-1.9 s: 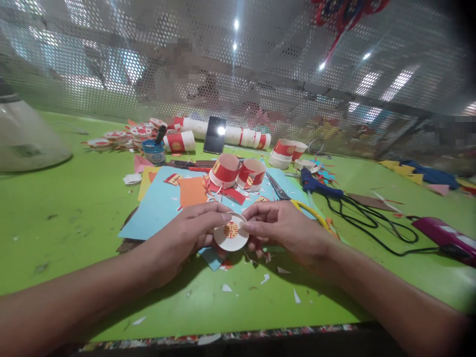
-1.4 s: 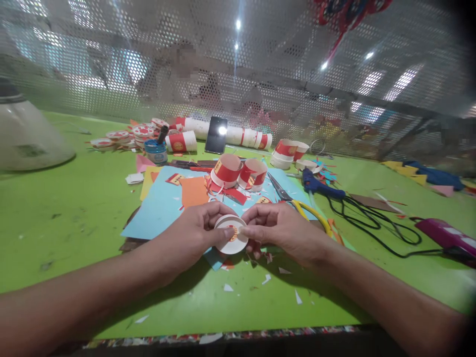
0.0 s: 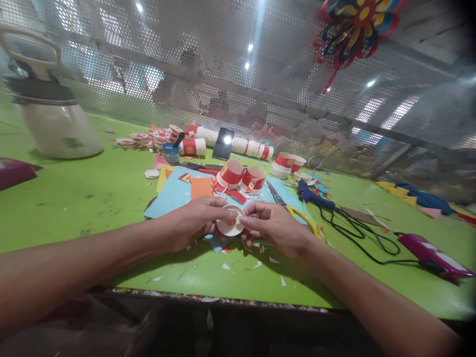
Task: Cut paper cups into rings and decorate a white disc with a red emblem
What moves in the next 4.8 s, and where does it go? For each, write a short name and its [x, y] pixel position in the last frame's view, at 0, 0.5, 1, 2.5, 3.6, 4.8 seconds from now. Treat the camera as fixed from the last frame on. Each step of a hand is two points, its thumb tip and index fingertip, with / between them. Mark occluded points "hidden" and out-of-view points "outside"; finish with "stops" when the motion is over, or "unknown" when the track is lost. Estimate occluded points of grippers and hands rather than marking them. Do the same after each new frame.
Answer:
white paper cup disc with red emblem: [230, 220] [229, 223] [233, 217] [234, 213] [232, 209] [238, 215]
left hand: [245, 219]/[239, 223] [245, 225]/[239, 230] [228, 204]/[234, 216] [238, 231]/[240, 204] [234, 224]/[237, 198] [247, 230]/[242, 210]
right hand: [238, 220]/[244, 222] [236, 222]/[242, 225] [241, 217]/[244, 218] [251, 202]/[249, 224] [247, 211]/[245, 215] [313, 241]/[310, 267]

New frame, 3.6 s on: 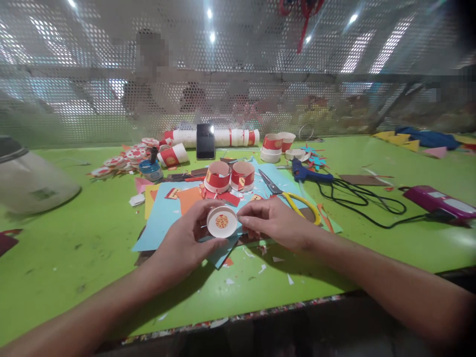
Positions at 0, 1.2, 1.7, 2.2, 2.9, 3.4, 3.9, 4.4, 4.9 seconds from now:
white paper cup disc with red emblem: [222, 222] [229, 228] [237, 214] [232, 224] stops
blue hot glue gun: [309, 175] [309, 175] [309, 175] [309, 175] [309, 175] [309, 175] [304, 169] [323, 157] [314, 145]
left hand: [228, 239]/[225, 209] [240, 244]/[234, 219] [242, 228]/[240, 203] [238, 241]/[234, 218] [234, 231]/[233, 212] [233, 229]/[232, 210] stops
right hand: [238, 220]/[236, 226] [304, 259]/[308, 279] unknown

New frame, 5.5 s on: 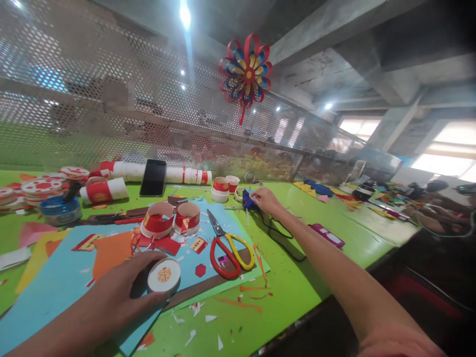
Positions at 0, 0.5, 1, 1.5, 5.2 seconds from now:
silver-white pen: hidden hidden [226, 199] [206, 253] [273, 176]
turquoise and red paper figure with strip legs: [253, 197] [253, 197] [253, 197] [253, 197] [253, 183]

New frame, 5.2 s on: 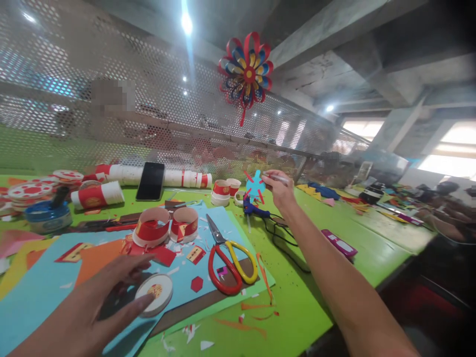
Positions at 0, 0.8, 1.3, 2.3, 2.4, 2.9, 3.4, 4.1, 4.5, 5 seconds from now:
silver-white pen: [276, 178] [208, 232] [203, 243] [204, 258] [205, 259] [204, 258] [202, 261] [202, 268] [202, 281] [203, 289]
turquoise and red paper figure with strip legs: [255, 186] [138, 269] [145, 269] [135, 275] [133, 279] [141, 290] [139, 290] [141, 305] [122, 316] [104, 330]
plain white paper cup base: hidden hidden [147, 265] [140, 257] [139, 259] [150, 265] [146, 271] [148, 277] [135, 281] [127, 284]
left hand: [144, 284]/[148, 262] [150, 282]/[150, 292] [137, 292]/[141, 287] [131, 288]/[143, 275] [132, 288]/[142, 275] [126, 307]/[138, 289] [128, 313]/[137, 297] [122, 322]/[138, 306] [125, 306]/[127, 310] [126, 312]/[128, 304]
right hand: [265, 171]/[265, 172] [176, 238]/[185, 223] [176, 251]/[182, 236] [178, 264]/[171, 254] [178, 263]/[171, 256] [184, 263]/[172, 256] [179, 267]/[172, 261] [181, 275]/[165, 268] [178, 285]/[155, 282] [172, 291]/[155, 287]

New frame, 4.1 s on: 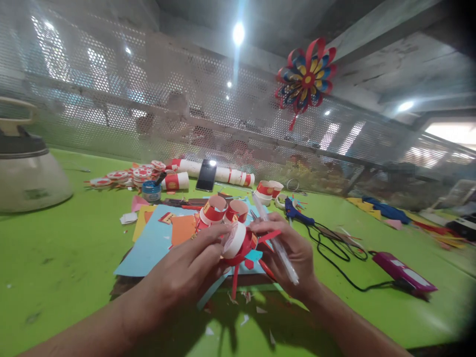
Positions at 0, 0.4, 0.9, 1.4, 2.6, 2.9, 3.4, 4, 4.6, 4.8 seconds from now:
silver-white pen: [277, 243] [281, 250] [285, 254] [285, 248] [261, 243] [257, 244] [250, 245] [253, 243] [261, 236] [261, 236]
turquoise and red paper figure with strip legs: [245, 252] [239, 251] [237, 252] [232, 245] [230, 246] [228, 246] [224, 241] [229, 245] [238, 237] [237, 237]
plain white paper cup base: [234, 240] [231, 239] [231, 238] [230, 228] [217, 242] [217, 242] [216, 240] [220, 243] stops
left hand: [216, 265]/[228, 257] [220, 255]/[224, 257] [227, 256]/[231, 251] [227, 258]/[231, 253] [235, 259]/[223, 254] [235, 254]/[217, 237] [233, 252]/[228, 234] [230, 246]/[237, 239] [225, 238]/[228, 249] [226, 239]/[229, 250]
right hand: [256, 245]/[253, 235] [258, 250]/[254, 240] [258, 252]/[258, 242] [256, 246]/[254, 233] [238, 241]/[235, 242] [235, 243]/[235, 237] [227, 272]/[228, 230] [233, 264]/[232, 231] [248, 247]/[242, 222] [247, 248]/[241, 223]

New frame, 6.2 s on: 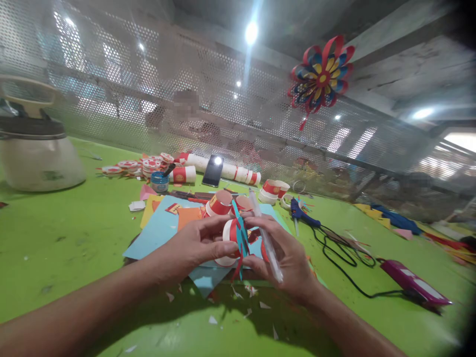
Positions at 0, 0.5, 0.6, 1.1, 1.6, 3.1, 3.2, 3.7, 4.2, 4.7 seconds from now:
silver-white pen: [267, 240] [266, 242] [264, 242] [259, 241] [274, 238] [276, 236] [276, 236] [275, 234] stops
left hand: [242, 248]/[249, 220] [241, 248]/[251, 217] [243, 248]/[253, 218] [237, 233]/[242, 232] [236, 232]/[238, 231] [240, 233]/[234, 231] [239, 234]/[233, 232] [243, 237]/[238, 233] [235, 236]/[235, 235] [239, 236]/[237, 233]
right hand: [242, 262]/[246, 223] [242, 262]/[246, 223] [242, 261]/[245, 225] [237, 260]/[242, 224] [255, 232]/[253, 226] [252, 234]/[252, 225] [252, 234]/[253, 225] [252, 232]/[253, 223] [247, 237]/[250, 224] [249, 236]/[252, 222]

